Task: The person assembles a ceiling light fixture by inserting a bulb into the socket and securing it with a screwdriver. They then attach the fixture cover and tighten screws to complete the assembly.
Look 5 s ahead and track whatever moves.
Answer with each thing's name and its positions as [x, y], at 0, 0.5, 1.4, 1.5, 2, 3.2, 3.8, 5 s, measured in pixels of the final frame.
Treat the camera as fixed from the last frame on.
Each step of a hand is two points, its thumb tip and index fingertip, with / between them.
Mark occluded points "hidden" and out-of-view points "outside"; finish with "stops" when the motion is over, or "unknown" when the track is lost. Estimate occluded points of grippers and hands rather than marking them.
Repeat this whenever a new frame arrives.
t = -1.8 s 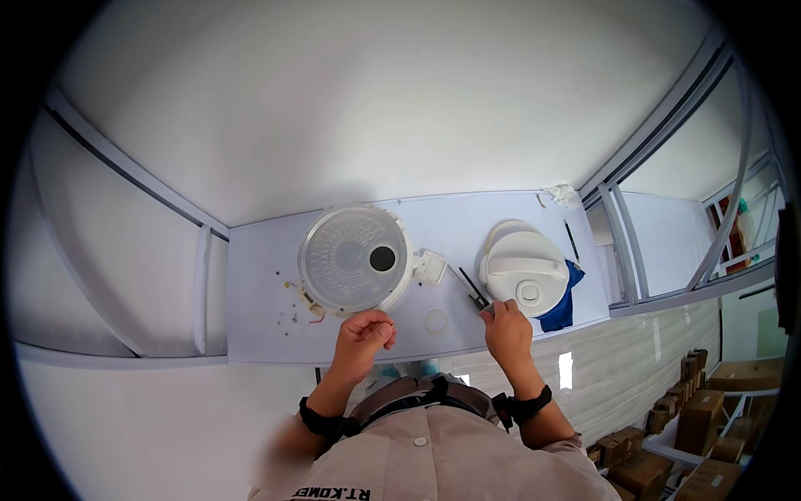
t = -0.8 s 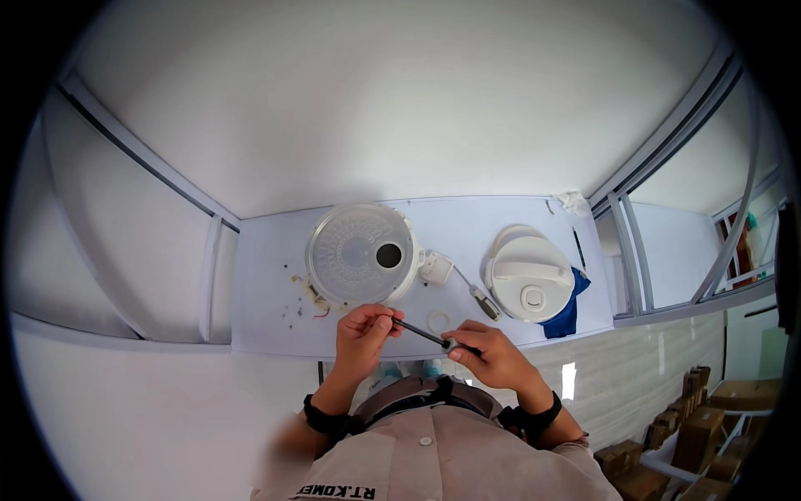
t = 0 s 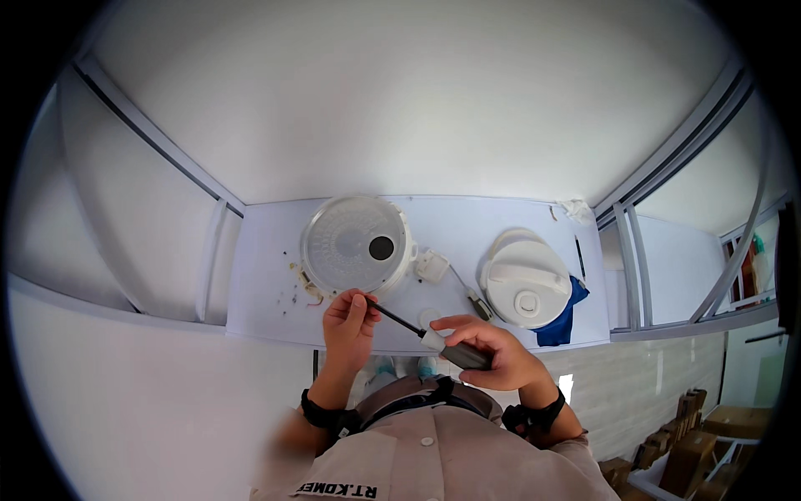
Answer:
gray-handled screwdriver with black shaft: [433, 341] [427, 336] [438, 274] [437, 268] [436, 267] [434, 244] [430, 258] [430, 254]
round metal cover plate with hole: [354, 244] [354, 244] [354, 244] [354, 244] [354, 245] [340, 232] [354, 246] [357, 245]
small silver screw: [365, 298] [361, 306] [432, 208] [437, 199] [450, 212] [459, 167] [429, 193] [429, 190]
left hand: [355, 296]/[360, 292] [354, 308]/[357, 299] [308, 265]/[301, 254] [307, 260]/[304, 248] [314, 260]/[308, 241] [316, 279]/[305, 241] [329, 295]/[318, 254] [337, 291]/[321, 257]
right hand: [462, 380]/[444, 338] [428, 355]/[418, 329] [417, 286]/[427, 276] [415, 279]/[426, 268] [411, 266]/[419, 257] [407, 249]/[419, 252] [407, 266]/[412, 253] [408, 260]/[418, 232]

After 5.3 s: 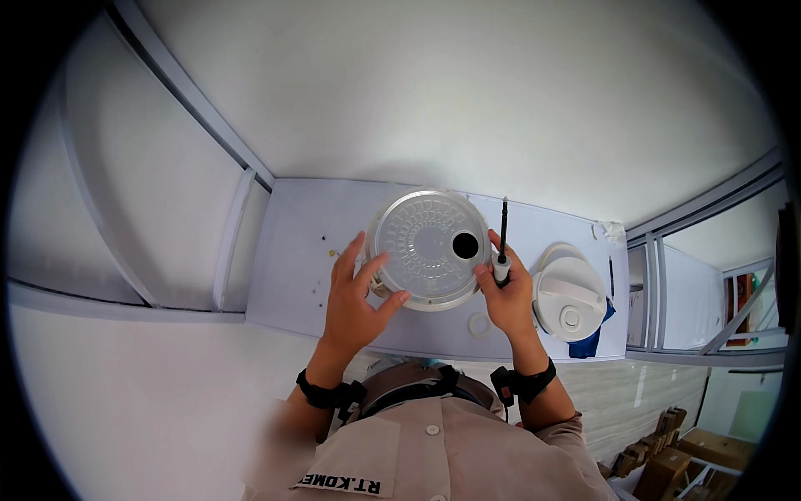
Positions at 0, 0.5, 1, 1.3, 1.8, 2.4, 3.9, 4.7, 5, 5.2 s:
gray-handled screwdriver with black shaft: [501, 266] [498, 265] [496, 265] [495, 279] [481, 335] [523, 313] [486, 287] [474, 287] [460, 296] [455, 304]
small silver screw: [506, 198] [496, 198] [477, 195] [469, 188] [388, 267] [449, 282] [429, 311] hidden hidden hidden
left hand: [402, 294]/[388, 258] [405, 298]/[426, 298] [425, 308]/[427, 300] [426, 306]/[429, 298] [425, 305]/[427, 297] [426, 307]/[423, 290] [428, 312]/[426, 299] [434, 307]/[428, 298] stops
right hand: [478, 268]/[486, 244] [476, 267]/[487, 238] [480, 269]/[494, 249] [491, 322]/[500, 284] [515, 406]/[494, 365] [548, 356]/[561, 305] [490, 291]/[496, 256] [427, 299]/[493, 226] [430, 309]/[460, 226] [450, 325]/[440, 263]

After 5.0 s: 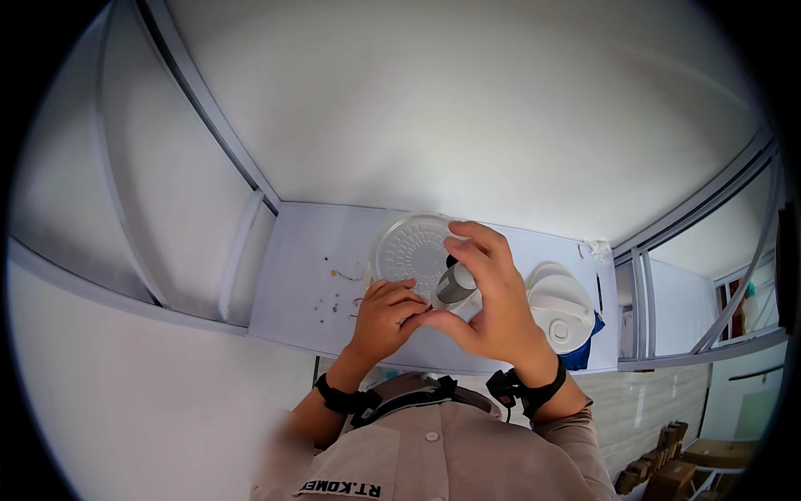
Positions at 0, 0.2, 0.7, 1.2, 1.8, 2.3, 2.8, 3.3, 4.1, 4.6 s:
gray-handled screwdriver with black shaft: [452, 289] [449, 294] [442, 292] [437, 297] [452, 297] [449, 302] [445, 301] stops
right hand: [427, 304]/[451, 228] [444, 316]/[435, 258] [428, 317]/[432, 259] [434, 325]/[439, 271] [433, 312]/[448, 266] [439, 313]/[452, 276] [433, 323]/[443, 278] [425, 320]/[445, 269] [434, 311]/[449, 277] [431, 317]/[443, 283]

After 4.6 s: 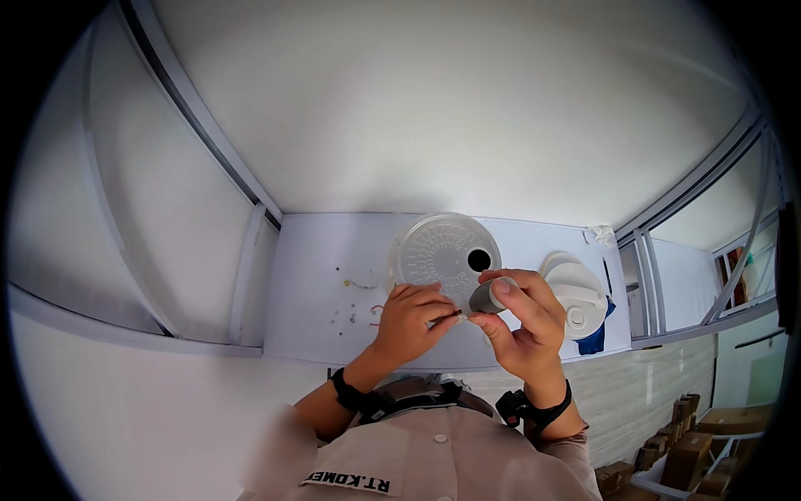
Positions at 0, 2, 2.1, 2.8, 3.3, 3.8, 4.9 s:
gray-handled screwdriver with black shaft: [482, 299] [501, 323] [505, 322] [515, 319] [504, 312] [498, 310] [454, 277]
small silver screw: hidden hidden hidden [411, 321] [403, 307] [399, 303] [405, 292]
left hand: [453, 318]/[451, 313] [360, 295]/[358, 295] [364, 293]/[363, 294] [402, 318]/[402, 311] [395, 313]/[392, 308] [392, 305]/[391, 300] [409, 312]/[403, 288]
right hand: [471, 317]/[486, 282] [532, 334]/[580, 290] [537, 333]/[585, 290] [556, 333]/[597, 298] [536, 325]/[580, 297] [527, 327]/[570, 294] [450, 291]/[478, 242]

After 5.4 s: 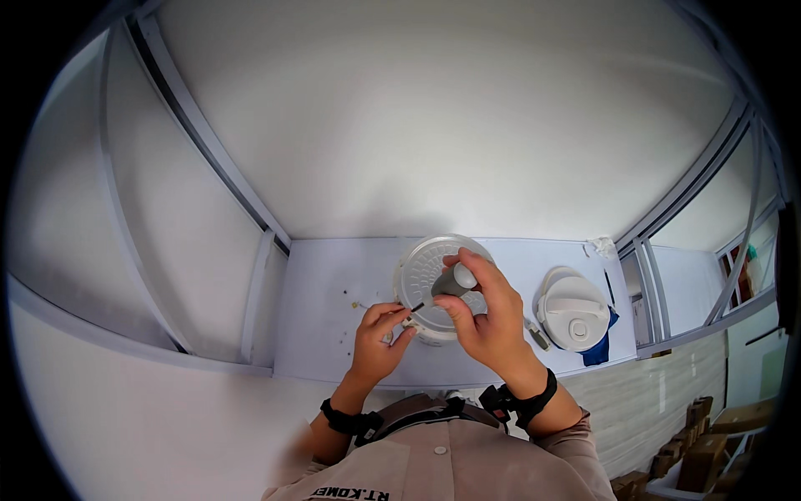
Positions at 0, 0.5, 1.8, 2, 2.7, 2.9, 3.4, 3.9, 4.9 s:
gray-handled screwdriver with black shaft: [447, 287] [434, 289] [422, 282] [415, 286] [413, 288] [411, 284] [413, 294] [416, 293] [420, 297]
left hand: [412, 331]/[409, 310] [412, 332]/[407, 311] [418, 323]/[410, 307] [422, 315]/[411, 303] [419, 305]/[399, 279] [420, 305]/[403, 277] [424, 314]/[402, 274] [424, 310]/[392, 257] [427, 340]/[419, 296]
right hand: [436, 299]/[455, 253] [408, 301]/[429, 250] [418, 287]/[409, 251] [416, 298]/[401, 263] [405, 297]/[395, 262] [410, 297]/[397, 261] [409, 313]/[398, 275] [406, 315]/[402, 273] [408, 320]/[414, 268]

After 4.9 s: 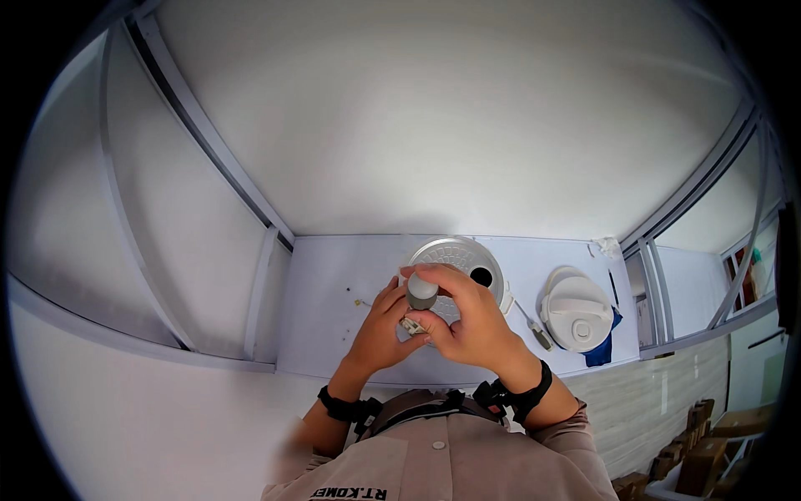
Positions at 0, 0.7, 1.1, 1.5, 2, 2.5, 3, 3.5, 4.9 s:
gray-handled screwdriver with black shaft: [421, 297] [512, 280] [478, 322] [495, 309] [503, 287] [524, 297] [531, 325] [472, 359] [531, 341]
round metal cover plate with hole: [454, 283] [442, 285] [438, 284] [444, 286] stops
left hand: [429, 339]/[421, 294] [439, 340]/[418, 308] [402, 308]/[382, 276] [416, 324]/[386, 274] [415, 337]/[414, 306] [401, 333]/[389, 310] [342, 351]/[335, 346] [359, 354]/[350, 349] [437, 332]/[436, 327]
right hand: [408, 319]/[415, 268] [496, 292]/[512, 244] [468, 330]/[470, 307] [479, 315]/[484, 299] [487, 289]/[493, 274] [504, 296]/[513, 283] [506, 332]/[513, 312] [458, 379]/[450, 361] [540, 345]/[532, 313]

